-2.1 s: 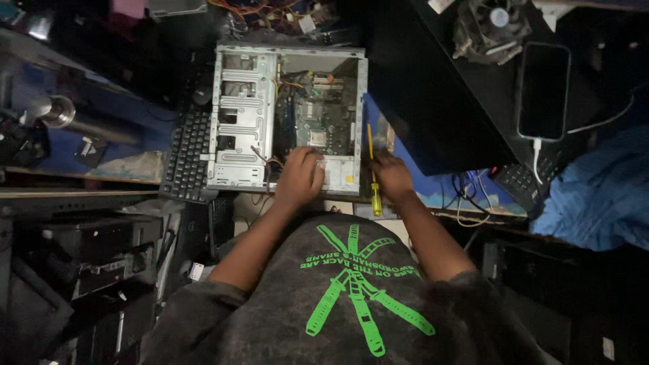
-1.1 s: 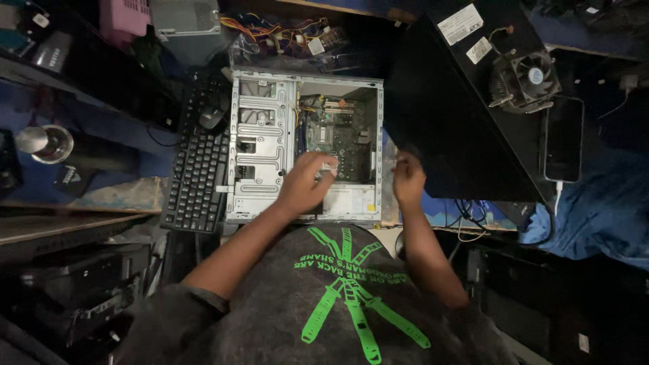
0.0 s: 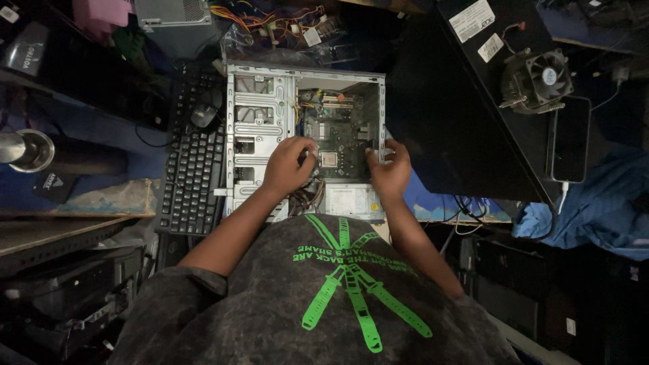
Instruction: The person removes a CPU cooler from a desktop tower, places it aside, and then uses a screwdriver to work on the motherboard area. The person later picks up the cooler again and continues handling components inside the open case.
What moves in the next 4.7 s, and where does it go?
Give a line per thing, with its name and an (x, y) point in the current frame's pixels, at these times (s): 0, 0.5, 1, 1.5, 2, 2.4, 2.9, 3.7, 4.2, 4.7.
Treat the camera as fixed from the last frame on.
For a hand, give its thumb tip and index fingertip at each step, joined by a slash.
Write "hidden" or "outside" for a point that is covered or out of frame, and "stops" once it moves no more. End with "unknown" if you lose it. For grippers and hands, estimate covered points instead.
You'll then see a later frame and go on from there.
left hand: (311, 154)/(312, 147) (312, 156)/(312, 147) (312, 157)/(313, 147) (311, 156)/(312, 146) (311, 155)/(312, 144) (308, 155)/(311, 144) (262, 129)/(261, 120) (259, 153)/(240, 131) (255, 148)/(238, 127) (250, 144)/(229, 124)
right hand: (368, 151)/(386, 143) (368, 154)/(386, 148) (399, 179)/(389, 179) (388, 183)/(385, 179) (385, 159)/(385, 152) (353, 156)/(351, 148) stops

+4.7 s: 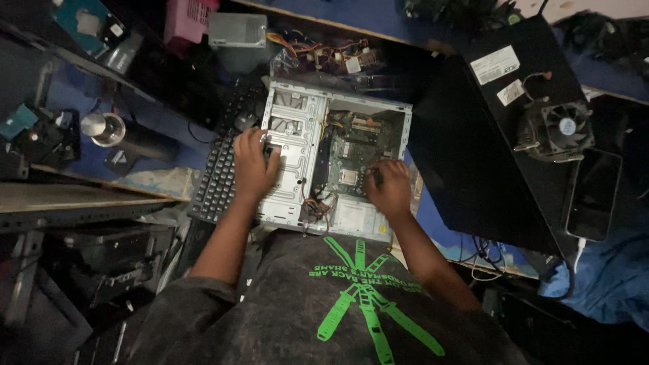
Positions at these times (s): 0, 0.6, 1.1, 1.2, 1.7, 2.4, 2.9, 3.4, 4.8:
CPU cooler with black fan and heatsink: (558, 129) (558, 129) (558, 129) (558, 129) (558, 129) (558, 129) (558, 129) (562, 124) (345, 169)
left hand: (278, 152)/(263, 131) (280, 152)/(265, 130) (278, 151)/(265, 128) (278, 151)/(265, 128) (279, 153)/(270, 133) (341, 190)/(343, 165) (338, 188)/(342, 171) (334, 187)/(338, 172) (344, 178)/(339, 158)
right hand: (371, 174)/(373, 168) (376, 176)/(376, 170) (373, 174)/(376, 170) (374, 175)/(375, 171) (374, 175)/(375, 171) (371, 179)/(372, 172) (442, 165)/(449, 160) (528, 126)/(591, 109) (344, 197)/(355, 158)

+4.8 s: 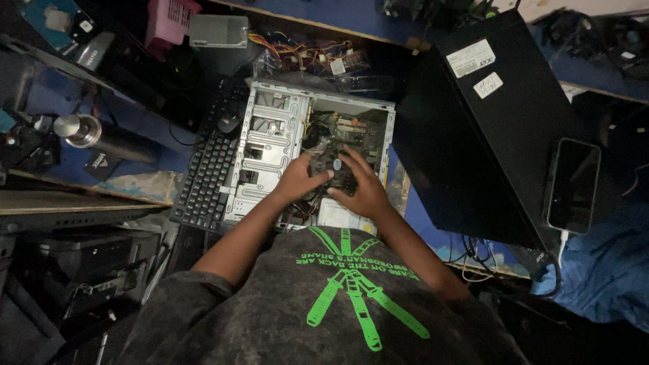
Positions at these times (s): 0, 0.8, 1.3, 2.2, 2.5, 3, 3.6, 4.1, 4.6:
right hand: (330, 193)/(340, 155) (341, 184)/(344, 154) (342, 182)/(345, 153) (349, 188)/(350, 168) (347, 189)/(352, 159) (346, 180)/(357, 150) (344, 180)/(351, 153) (342, 193)/(349, 172) (348, 188)/(354, 178)

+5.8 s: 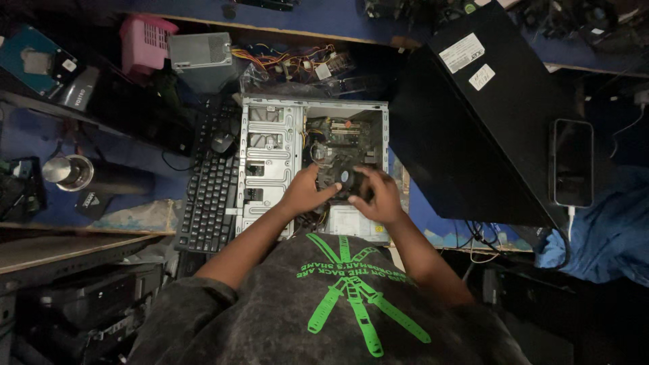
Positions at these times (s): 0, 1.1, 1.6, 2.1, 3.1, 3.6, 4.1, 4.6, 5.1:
right hand: (350, 200)/(356, 170) (347, 201)/(354, 170) (345, 201)/(350, 171) (343, 200)/(351, 171) (345, 203)/(352, 182) (343, 200)/(358, 192) (343, 195)/(360, 195) (343, 201)/(350, 175) (344, 200)/(352, 177)

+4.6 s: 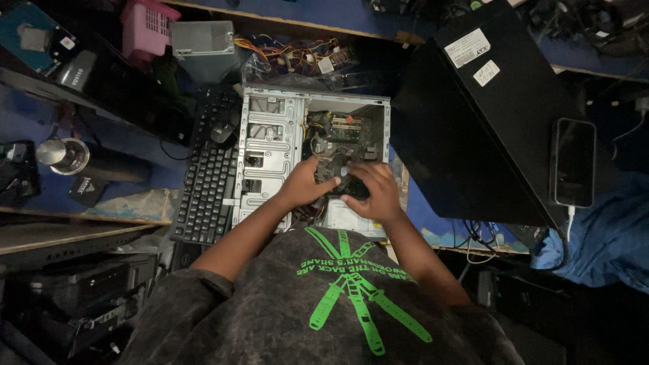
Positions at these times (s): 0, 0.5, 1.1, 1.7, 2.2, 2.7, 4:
CPU cooler with black fan and heatsink: (340, 173) (339, 174) (339, 173) (339, 172) (334, 166) (344, 161) (514, 85)
left hand: (337, 181)/(332, 159) (337, 182)/(332, 157) (337, 181)/(332, 158) (336, 180)/(332, 156) (329, 174)/(325, 150) (322, 173)/(321, 147) (317, 171)/(322, 158)
right hand: (345, 198)/(353, 172) (345, 196)/(354, 174) (343, 193)/(349, 167) (345, 191)/(350, 171) (331, 189)/(346, 150) (345, 180)/(360, 146) (507, 105)/(533, 90)

